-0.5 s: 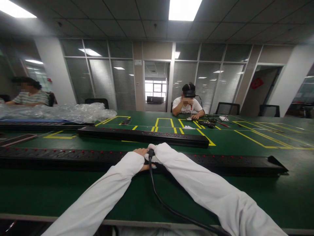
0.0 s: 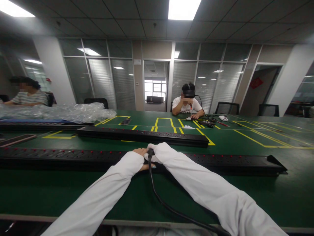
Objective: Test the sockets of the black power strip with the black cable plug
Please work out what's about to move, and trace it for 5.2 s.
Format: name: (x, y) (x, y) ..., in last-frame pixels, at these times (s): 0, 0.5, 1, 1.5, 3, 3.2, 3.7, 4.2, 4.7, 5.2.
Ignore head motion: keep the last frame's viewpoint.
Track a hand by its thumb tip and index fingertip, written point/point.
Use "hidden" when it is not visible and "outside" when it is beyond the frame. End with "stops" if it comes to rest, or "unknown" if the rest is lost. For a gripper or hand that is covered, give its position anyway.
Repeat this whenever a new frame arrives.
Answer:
black cable plug: (151, 153) (151, 152) (163, 143) (165, 148) (160, 155) stops
left hand: (154, 166)/(148, 153) (153, 166)/(148, 154) (154, 165)/(149, 153) (160, 168)/(154, 155) (163, 169)/(156, 154) stops
right hand: (146, 156)/(149, 151) (146, 155)/(150, 151) (155, 142)/(158, 147) (160, 149)/(161, 149) (161, 158)/(162, 152) (161, 158)/(162, 152) (157, 158)/(163, 152) stops

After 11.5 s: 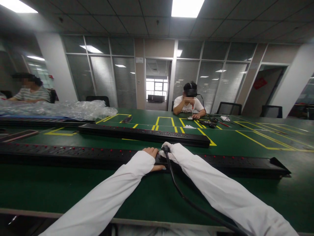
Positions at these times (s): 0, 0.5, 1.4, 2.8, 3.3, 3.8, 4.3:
black cable plug: (166, 149) (176, 147) (168, 151) (164, 154) (164, 154) (163, 156) (165, 159)
left hand: (164, 167)/(158, 154) (164, 167)/(159, 152) (172, 167)/(164, 154) (168, 169)/(161, 154) stops
right hand: (161, 152)/(164, 149) (172, 149)/(173, 147) (166, 154)/(168, 148) (161, 159)/(161, 146) (160, 159)/(160, 147) (160, 157)/(160, 151) (161, 160)/(160, 155)

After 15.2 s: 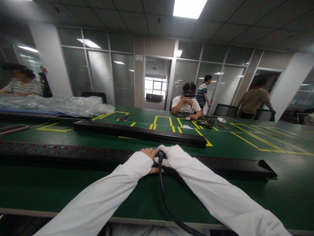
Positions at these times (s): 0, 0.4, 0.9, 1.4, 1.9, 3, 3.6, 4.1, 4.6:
black cable plug: (160, 155) (161, 153) (161, 154) (160, 155) (160, 155) (160, 154) (160, 154) (167, 146) (173, 151)
right hand: (155, 162)/(158, 152) (156, 159)/(158, 151) (157, 160)/(158, 151) (159, 160)/(158, 151) (159, 160)/(158, 151) (159, 160)/(158, 151) (159, 160)/(158, 150) (161, 149)/(162, 146) (168, 148)/(170, 150)

